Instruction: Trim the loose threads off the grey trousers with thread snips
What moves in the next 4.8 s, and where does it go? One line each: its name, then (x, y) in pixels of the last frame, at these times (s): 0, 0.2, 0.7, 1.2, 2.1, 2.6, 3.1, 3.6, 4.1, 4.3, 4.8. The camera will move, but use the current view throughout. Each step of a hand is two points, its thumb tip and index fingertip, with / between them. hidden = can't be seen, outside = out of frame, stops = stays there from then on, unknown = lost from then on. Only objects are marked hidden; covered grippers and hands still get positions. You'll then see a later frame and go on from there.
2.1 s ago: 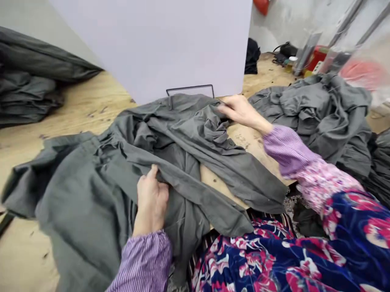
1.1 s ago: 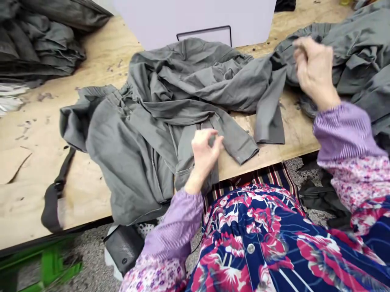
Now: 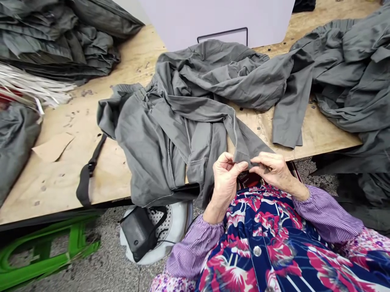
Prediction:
metal thread snips: (263, 168) (265, 166) (268, 161) (274, 155) (290, 155) (291, 159) (278, 164) (266, 170) (265, 168) (265, 167) (259, 169)
left hand: (248, 163)/(238, 162) (253, 165)/(243, 158) (255, 171)/(255, 166) (259, 168)/(258, 163) (246, 172)/(247, 170) (248, 172)/(251, 176) (246, 176)/(253, 177) (253, 182)/(257, 182) (246, 177)/(251, 181) stops
right hand: (249, 171)/(250, 165) (249, 163)/(253, 169) (257, 163)/(260, 162) (265, 155)/(265, 151) (271, 156)/(269, 157) (272, 158)/(270, 159) (266, 171)/(265, 163) (257, 172)/(261, 178) (267, 162)/(269, 161) (266, 170)/(264, 168) (260, 172)/(261, 172)

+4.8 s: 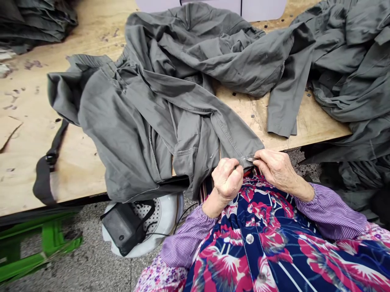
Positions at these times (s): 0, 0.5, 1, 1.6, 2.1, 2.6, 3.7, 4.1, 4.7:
metal thread snips: (252, 160) (260, 145) (247, 163) (261, 149) (254, 150) (262, 147) (267, 140) (278, 151) (273, 146)
left hand: (239, 167)/(243, 171) (235, 156)/(225, 152) (238, 153)/(231, 140) (236, 150)/(228, 141) (242, 148)/(233, 138) (248, 148)/(238, 136) (246, 149)/(245, 152) (248, 141)/(247, 145) (257, 143)/(252, 150)
right hand: (254, 163)/(254, 162) (258, 144)/(259, 147) (249, 156)/(241, 157) (256, 154)/(257, 149) (255, 155)/(257, 156) (254, 143)/(256, 150) (256, 137)/(259, 132) (264, 142)/(270, 146) (263, 148)/(263, 149)

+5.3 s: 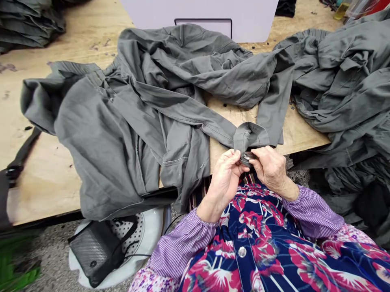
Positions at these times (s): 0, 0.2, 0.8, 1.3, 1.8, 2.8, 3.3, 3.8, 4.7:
metal thread snips: (250, 157) (256, 156) (270, 154) (265, 168) (236, 153) (260, 178) (263, 165) (252, 164) (277, 153)
left hand: (244, 152)/(241, 158) (243, 152)/(241, 159) (236, 168)/(232, 174) (235, 168)/(231, 164) (220, 167)/(223, 164) (229, 160)/(232, 158) (233, 162)/(236, 158) (235, 163)/(236, 155) unknown
right hand: (251, 162)/(249, 155) (259, 157)/(257, 152) (262, 148)/(266, 152) (253, 167)/(261, 175) (235, 155)/(230, 156) (244, 174)/(243, 170) (252, 167)/(254, 161) (252, 167)/(251, 164) (266, 156)/(266, 151)

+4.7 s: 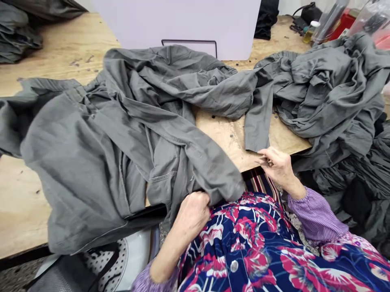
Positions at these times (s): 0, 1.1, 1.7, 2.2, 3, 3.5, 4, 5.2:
grey trousers: (186, 91) (191, 88) (191, 89) (195, 93) (194, 93) (186, 88) (189, 88) (184, 97)
metal thread snips: (264, 161) (297, 150) (281, 158) (271, 160) (265, 150) (233, 132) hidden (242, 166)
right hand: (255, 164)/(255, 160) (281, 149)/(281, 150) (271, 153)/(271, 155) (260, 161)/(260, 165) (256, 153)/(257, 156) (230, 134)/(233, 138) (243, 147)/(244, 150) (236, 172)/(234, 165)

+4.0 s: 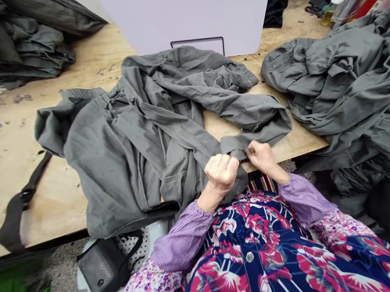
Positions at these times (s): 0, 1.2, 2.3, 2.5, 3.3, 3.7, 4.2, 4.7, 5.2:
grey trousers: (195, 88) (191, 98) (189, 99) (189, 99) (189, 97) (188, 100) (190, 98) (194, 100) (193, 100)
metal thread snips: hidden (250, 166) (254, 172) (252, 172) (246, 180) (252, 177) (258, 173) (265, 161) (257, 179)
left hand: (232, 160)/(233, 169) (234, 177)/(235, 181) (234, 174)/(235, 175) (233, 175)/(234, 177) (238, 177)/(235, 188) (229, 174)/(226, 184) (242, 178)/(239, 178) (241, 176)/(240, 177) (244, 175)/(239, 186)
right hand: (251, 146)/(252, 149) (243, 172)/(241, 164) (242, 176)/(243, 169) (252, 177)/(250, 169) (246, 176)/(239, 170) (268, 181)/(269, 188) (259, 176)/(252, 168) (253, 160)/(253, 159) (250, 170)/(253, 176)

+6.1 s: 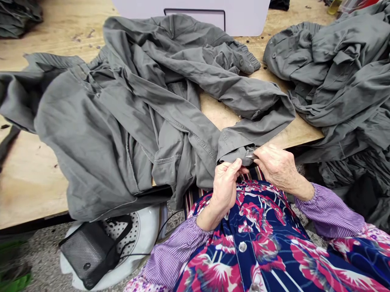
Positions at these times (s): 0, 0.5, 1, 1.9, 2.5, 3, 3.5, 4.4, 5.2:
metal thread snips: (252, 157) (253, 170) (253, 161) (260, 149) (259, 150) (259, 160) (254, 157) (278, 138) (302, 121)
left hand: (242, 160)/(240, 171) (242, 156)/(239, 167) (230, 151)/(227, 164) (234, 151)/(235, 152) (239, 156)/(235, 154) (239, 157)/(235, 159) (242, 160)/(240, 155) (240, 153)/(241, 158) (279, 191)/(280, 193)
right hand: (256, 161)/(255, 157) (251, 161)/(249, 166) (252, 168)/(252, 157) (253, 157)/(253, 151) (244, 155)/(251, 159) (253, 168)/(253, 159) (255, 161)/(254, 157) (265, 137)/(266, 139) (285, 123)/(297, 117)

